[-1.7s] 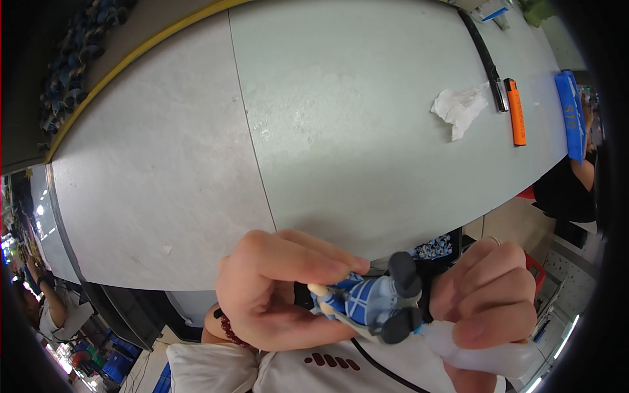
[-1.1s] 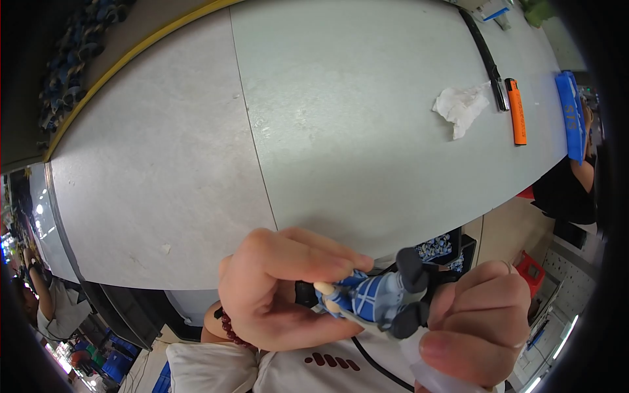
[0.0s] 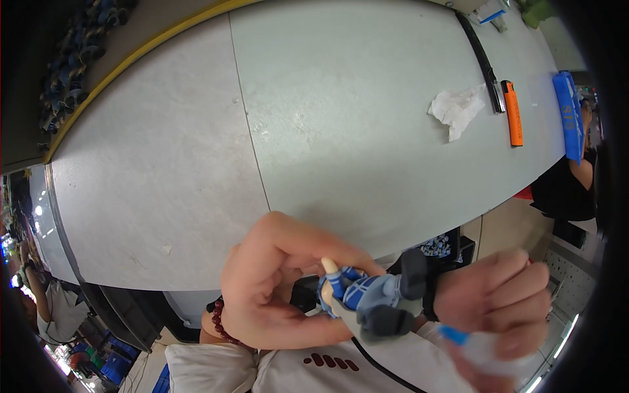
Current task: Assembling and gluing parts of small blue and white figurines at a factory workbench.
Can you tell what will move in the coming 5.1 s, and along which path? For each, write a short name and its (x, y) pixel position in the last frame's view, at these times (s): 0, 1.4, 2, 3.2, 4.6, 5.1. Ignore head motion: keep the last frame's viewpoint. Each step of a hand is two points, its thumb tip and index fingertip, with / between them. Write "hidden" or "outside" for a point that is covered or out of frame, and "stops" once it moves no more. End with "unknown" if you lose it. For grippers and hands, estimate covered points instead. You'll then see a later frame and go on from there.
blue and white figurine: (371, 298) (376, 314) (373, 334) (364, 333) (384, 314) (378, 311)
glue bottle with blue nozzle: (488, 353) (464, 142) stops
left hand: (358, 323)/(335, 245) (356, 300)/(366, 238) (355, 316)/(366, 282) (365, 319)/(365, 267) (372, 317)/(369, 255) (351, 311)/(357, 256)
right hand: (477, 387)/(497, 354) (504, 267)/(544, 224) (390, 342)/(370, 258) (388, 327)/(381, 256) (389, 311)/(381, 235) (388, 304)/(378, 239)

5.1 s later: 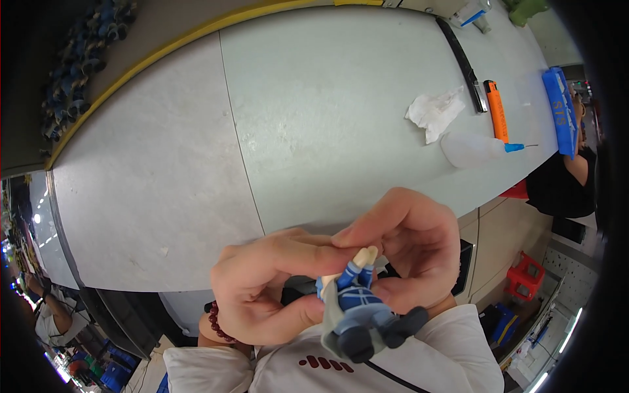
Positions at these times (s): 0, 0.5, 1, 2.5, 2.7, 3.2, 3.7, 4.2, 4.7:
blue and white figurine: (359, 307) (296, 256) (291, 246) (298, 251) (298, 250) (300, 252) (293, 251) (315, 257) (316, 259)
left hand: (333, 306)/(337, 255) (287, 293)/(255, 237) (275, 260)/(247, 234) (296, 290)/(247, 247) (297, 291)/(249, 245) (297, 291)/(247, 245) (299, 287)/(249, 245) (302, 288)/(258, 240) (304, 283)/(271, 238)
right hand: (369, 300)/(358, 239) (315, 298)/(291, 259) (321, 293)/(292, 250) (319, 292)/(293, 254) stops

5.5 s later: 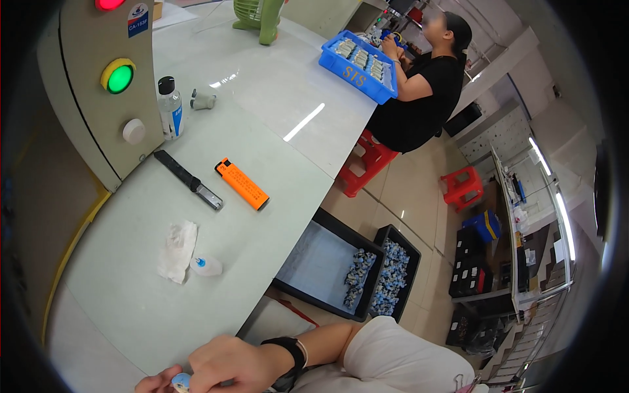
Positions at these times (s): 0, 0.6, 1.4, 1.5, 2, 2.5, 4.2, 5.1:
blue and white figurine: (182, 383) (170, 377) (159, 392) (153, 390) outside outside hidden hidden
glue bottle with blue nozzle: (206, 265) (206, 265) (206, 265) (206, 265) (206, 265) (206, 265) (206, 265) (227, 269)
left hand: outside/(152, 376) outside/(143, 371) outside/(171, 378) outside/(163, 378) outside outside outside unknown
right hand: outside outside (252, 353)/(243, 353) (275, 310)/(267, 304) (230, 257)/(240, 204) (240, 222)/(240, 203) (234, 215)/(237, 190) (225, 278)/(223, 258)

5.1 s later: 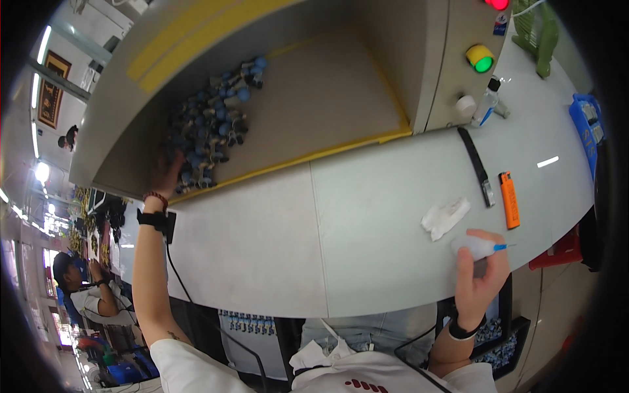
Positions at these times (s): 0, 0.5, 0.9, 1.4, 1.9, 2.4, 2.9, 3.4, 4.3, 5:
glue bottle with blue nozzle: (475, 247) (469, 245) (466, 246) (466, 249) (468, 250) (464, 250) stops
pile of blue and white figurines: (209, 126) (234, 108) (277, 103) (283, 105) (305, 111) (311, 113) (300, 114) (309, 104) (310, 94) (314, 98)
left hand: (179, 158)/(168, 147) (247, 140)/(227, 115) (303, 112)/(299, 79) (280, 68)/(256, 60) (321, 70)/(312, 43) (354, 92)/(353, 60) (362, 64)/(350, 44) (329, 71)/(321, 46) (270, 65)/(258, 51) (282, 82)/(265, 68)
right hand: (465, 252)/(475, 238) (458, 251)/(470, 238) (458, 251)/(469, 240) (456, 253)/(467, 241) (458, 254)/(468, 244) (455, 255)/(465, 244) stops

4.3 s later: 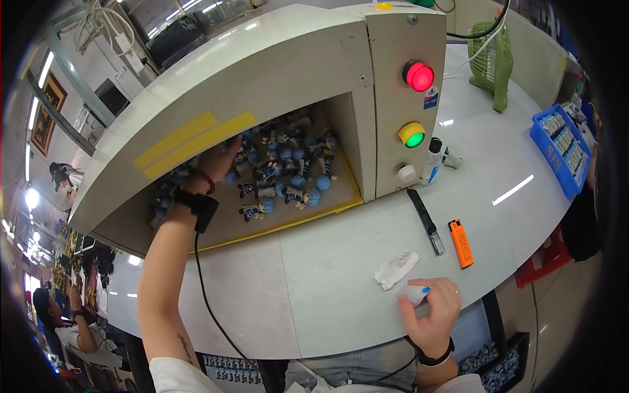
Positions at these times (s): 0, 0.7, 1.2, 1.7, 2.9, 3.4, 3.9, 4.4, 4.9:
pile of blue and white figurines: (278, 165) (282, 169) (287, 170) stops
left hand: (242, 143)/(232, 127) (253, 157)/(238, 142) (263, 157)/(247, 135) (278, 186)/(271, 147) (267, 144)/(267, 127) (276, 149)/(273, 124) (247, 142)/(246, 129) (250, 147)/(248, 133) (244, 135)/(240, 132)

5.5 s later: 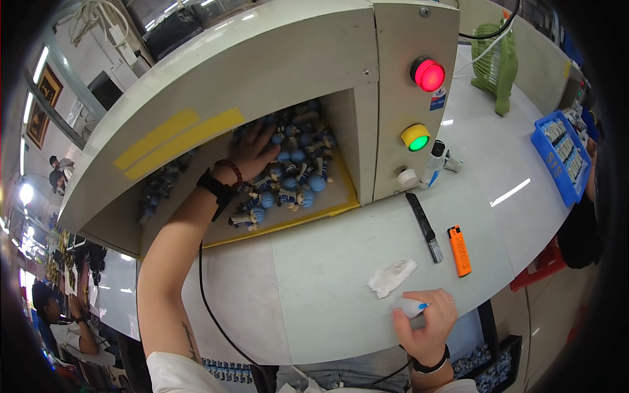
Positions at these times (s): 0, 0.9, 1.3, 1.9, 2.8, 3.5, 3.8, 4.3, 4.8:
pile of blue and white figurines: (285, 164) (284, 161) (278, 166) (278, 167) (275, 176) stops
left hand: (274, 149)/(268, 125) (192, 198)/(187, 179) (207, 192)/(204, 172) (230, 204)/(223, 177) (175, 159)/(165, 149) (200, 157)/(203, 152) (232, 162)/(227, 145) (242, 149)/(241, 137) (240, 158)/(242, 137)

